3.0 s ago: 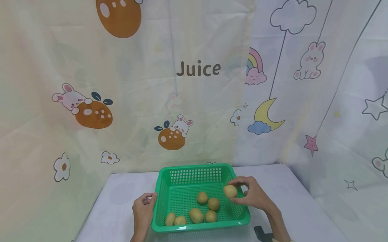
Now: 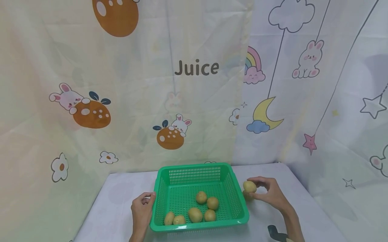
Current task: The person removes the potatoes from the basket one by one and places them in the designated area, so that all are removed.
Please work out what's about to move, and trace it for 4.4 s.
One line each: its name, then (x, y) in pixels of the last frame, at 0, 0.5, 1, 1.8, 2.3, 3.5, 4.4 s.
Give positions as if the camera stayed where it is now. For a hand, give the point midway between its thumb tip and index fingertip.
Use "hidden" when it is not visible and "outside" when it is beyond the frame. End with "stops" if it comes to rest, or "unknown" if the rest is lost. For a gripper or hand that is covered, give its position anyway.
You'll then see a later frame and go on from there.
pale yellow potato: (250, 187) (252, 189) (255, 189) (261, 189) (263, 191) (264, 193) (264, 194)
right hand: (250, 189) (253, 190) (257, 190) (261, 191) (263, 192) (265, 194) (265, 195)

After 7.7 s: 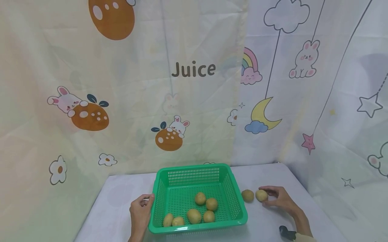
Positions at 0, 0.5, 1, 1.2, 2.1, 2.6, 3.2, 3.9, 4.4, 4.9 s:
right hand: (262, 197) (263, 197) (264, 197) (264, 195) (257, 186) (252, 186) (242, 186) (234, 189) (226, 192) (218, 196)

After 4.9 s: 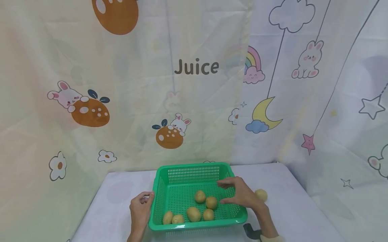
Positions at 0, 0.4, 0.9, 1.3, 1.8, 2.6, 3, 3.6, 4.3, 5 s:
right hand: (219, 194) (216, 195) (214, 198) (214, 201) (213, 204) (213, 204) (214, 204) (214, 204) (212, 205) (210, 206)

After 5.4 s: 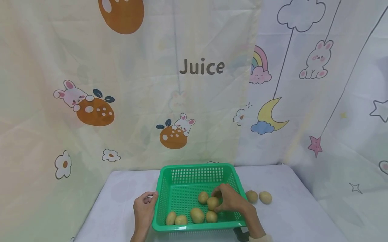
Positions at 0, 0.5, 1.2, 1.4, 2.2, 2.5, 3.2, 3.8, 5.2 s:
round brownish potato: (213, 202) (211, 201) (210, 200) (210, 200) (212, 199) (213, 199) (217, 199) (220, 199) (232, 198)
right hand: (213, 207) (212, 205) (211, 204) (211, 204) (213, 203) (214, 203) (217, 202) (221, 203) (233, 200)

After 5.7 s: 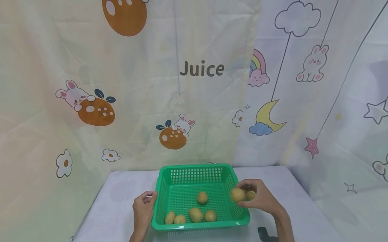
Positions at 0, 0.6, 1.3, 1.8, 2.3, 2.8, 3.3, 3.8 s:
round brownish potato: (238, 195) (246, 195) (251, 197) (254, 200) (256, 203) (256, 206) (256, 209) (257, 211)
right hand: (239, 197) (247, 197) (252, 199) (255, 202) (257, 205) (257, 208) (258, 211) (259, 213)

